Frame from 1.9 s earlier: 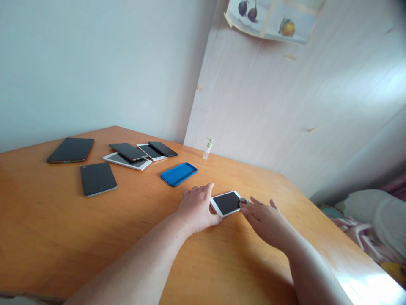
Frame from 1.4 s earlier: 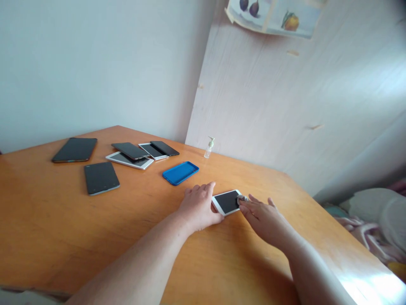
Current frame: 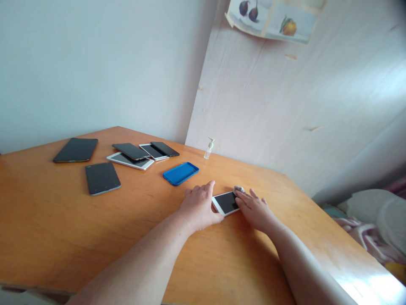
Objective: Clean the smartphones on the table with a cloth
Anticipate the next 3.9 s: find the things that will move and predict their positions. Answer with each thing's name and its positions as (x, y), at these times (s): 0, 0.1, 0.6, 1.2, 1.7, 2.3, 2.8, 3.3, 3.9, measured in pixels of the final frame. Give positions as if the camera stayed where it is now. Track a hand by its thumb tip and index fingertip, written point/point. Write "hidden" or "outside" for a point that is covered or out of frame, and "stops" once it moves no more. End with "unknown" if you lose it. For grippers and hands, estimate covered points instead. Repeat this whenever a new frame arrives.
small grey-white cleaning cloth: (239, 190) (240, 190) (232, 191) (225, 198) (229, 202) (233, 202) (231, 206) (253, 195) hidden
left hand: (220, 215)/(215, 183) (220, 215)/(215, 183) (221, 214)/(214, 182) (223, 215)/(215, 183) (221, 216)/(215, 184) (218, 215)/(214, 188) (216, 213)/(214, 194) (214, 212)/(213, 194) (214, 207)/(212, 187)
right hand: (237, 200)/(233, 192) (237, 201)/(234, 192) (232, 203)/(227, 191) (230, 213)/(220, 203) (233, 217)/(223, 211) (234, 212)/(234, 217) (232, 207)/(231, 207) (255, 198)/(251, 198) (258, 197)/(259, 195)

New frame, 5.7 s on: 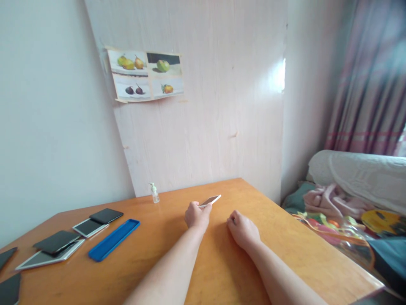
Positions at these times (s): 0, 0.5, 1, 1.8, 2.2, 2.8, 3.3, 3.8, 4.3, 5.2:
white smartphone: (210, 202) (199, 211) (188, 217) (168, 228) stops
blue phone case: (115, 240) (115, 240) (115, 240) (115, 240) (115, 240) (120, 252) (116, 295) (107, 303) (116, 296) (117, 294)
small grey-white cleaning cloth: (233, 220) (236, 221) (223, 229) (192, 228) (190, 232) (191, 233) (145, 265) hidden hidden (145, 268)
left hand: (209, 204)/(198, 204) (193, 214)/(183, 217) unknown
right hand: (231, 219)/(231, 223) (230, 221)/(233, 225) (218, 230)/(221, 232) (188, 222)/(192, 225) (187, 227)/(190, 231) (188, 227)/(191, 230) (140, 266)/(149, 264) (114, 291)/(123, 293) (140, 257)/(146, 259) (154, 259)/(153, 263)

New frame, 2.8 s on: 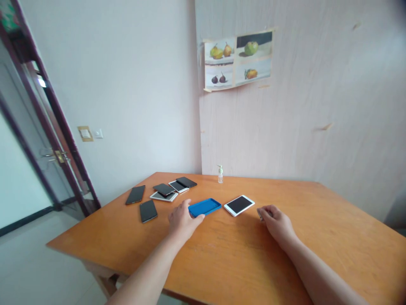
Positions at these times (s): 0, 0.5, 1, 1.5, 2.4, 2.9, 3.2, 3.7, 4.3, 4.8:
blue phone case: (205, 208) (211, 234) (206, 236) (211, 234) (211, 233) (211, 220) (206, 221) (206, 220) (210, 220) (206, 222)
small grey-white cleaning cloth: (261, 216) (229, 224) hidden hidden (224, 226) (232, 204) (225, 207) (225, 209) (226, 211) (224, 205)
left hand: (201, 215)/(190, 201) (205, 255)/(197, 225) (204, 253)/(197, 224) (206, 254)/(197, 223) (204, 252)/(197, 227) (197, 227)/(199, 231) (195, 221)/(196, 228) (202, 229)/(203, 229) (202, 228)/(201, 230) (197, 225)/(192, 215)
right hand: (260, 210)/(260, 214) (227, 223)/(230, 225) (206, 231)/(210, 235) (220, 217)/(223, 220) (231, 223)/(231, 225) (237, 199)/(234, 199) (229, 202)/(228, 203) (215, 212)/(211, 212) (226, 200)/(222, 204) (225, 203)/(222, 199)

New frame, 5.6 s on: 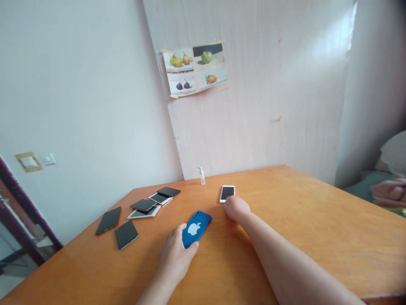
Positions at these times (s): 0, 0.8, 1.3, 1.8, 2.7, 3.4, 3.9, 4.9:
blue phone case: (195, 229) (202, 224) (202, 223) (199, 224) (203, 225) (201, 229) (201, 227) (203, 223)
small grey-white cleaning cloth: hidden (215, 212) (217, 211) (203, 221) (214, 206) (200, 223) (203, 222) (200, 228)
left hand: (193, 241)/(185, 225) (198, 243)/(187, 217) (199, 242)/(189, 219) (199, 240)/(190, 218) (200, 244)/(192, 223) (200, 243)/(192, 219) (201, 243)/(192, 219) (199, 242)/(194, 223)
right hand: (228, 206)/(226, 208) (212, 215)/(208, 209) (217, 210)/(218, 213) (206, 222)/(205, 227) (212, 207)/(213, 211) (204, 222)/(201, 223) (208, 222)/(206, 225) (211, 228)/(210, 231)

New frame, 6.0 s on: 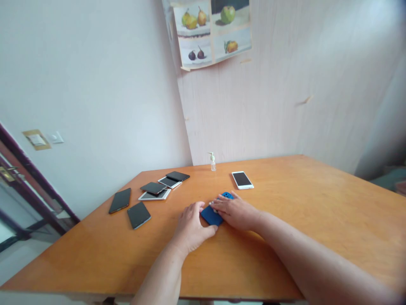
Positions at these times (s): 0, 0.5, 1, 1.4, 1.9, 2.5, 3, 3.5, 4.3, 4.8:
small grey-white cleaning cloth: (213, 205) (221, 200) (222, 198) (218, 196) (219, 204) (227, 195) (219, 203) (208, 214) (229, 197) (216, 207)
right hand: (221, 212)/(211, 208) (219, 206)/(214, 198) (219, 202)/(217, 194) (216, 207)/(212, 200) (217, 207)/(212, 200) (222, 208)/(220, 202) (220, 218)/(216, 208) (215, 226)/(210, 217) (229, 213)/(228, 211) (220, 221)/(220, 223)

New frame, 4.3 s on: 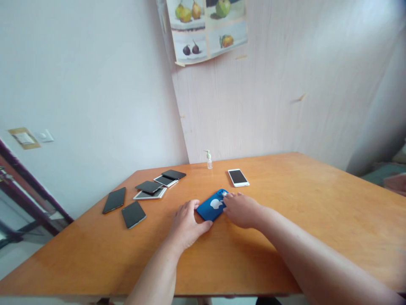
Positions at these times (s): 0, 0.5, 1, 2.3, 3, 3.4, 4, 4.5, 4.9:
small grey-white cleaning cloth: (225, 195) (212, 205) (199, 212) (218, 195) (215, 205) (223, 203) (232, 200) (232, 197) (230, 195)
left hand: (208, 223)/(201, 204) (208, 223)/(200, 204) (207, 222)/(199, 202) (208, 223)/(200, 202) (210, 223)/(204, 207) (212, 225)/(205, 209) (217, 225)/(206, 209) (209, 211)/(207, 211) (204, 204)/(209, 212)
right hand: (224, 211)/(223, 209) (215, 219)/(215, 221) (206, 220)/(200, 218) (224, 205)/(221, 208) (222, 208)/(221, 210) (221, 209)/(219, 211) (230, 197)/(229, 199) (227, 191)/(229, 194) (216, 194)/(217, 198)

